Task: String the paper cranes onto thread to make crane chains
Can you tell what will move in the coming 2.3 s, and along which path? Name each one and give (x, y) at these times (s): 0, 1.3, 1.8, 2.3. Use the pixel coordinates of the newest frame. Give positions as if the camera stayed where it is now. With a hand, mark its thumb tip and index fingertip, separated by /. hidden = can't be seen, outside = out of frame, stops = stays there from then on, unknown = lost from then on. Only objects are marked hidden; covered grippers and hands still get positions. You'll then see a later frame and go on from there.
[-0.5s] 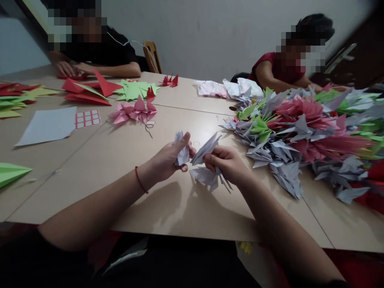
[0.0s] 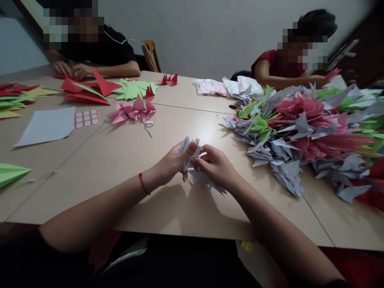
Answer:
bunch of pale grey paper cranes: (187, 152) (180, 152) stops
pale grey paper cranes on thread: (207, 176) (200, 171) stops
left hand: (199, 142)/(201, 151) (185, 125)/(188, 146) (177, 119)/(184, 143) (179, 120)/(186, 143)
right hand: (190, 159)/(197, 160) (202, 164)/(202, 166) (208, 163)/(206, 166) (205, 163)/(202, 165)

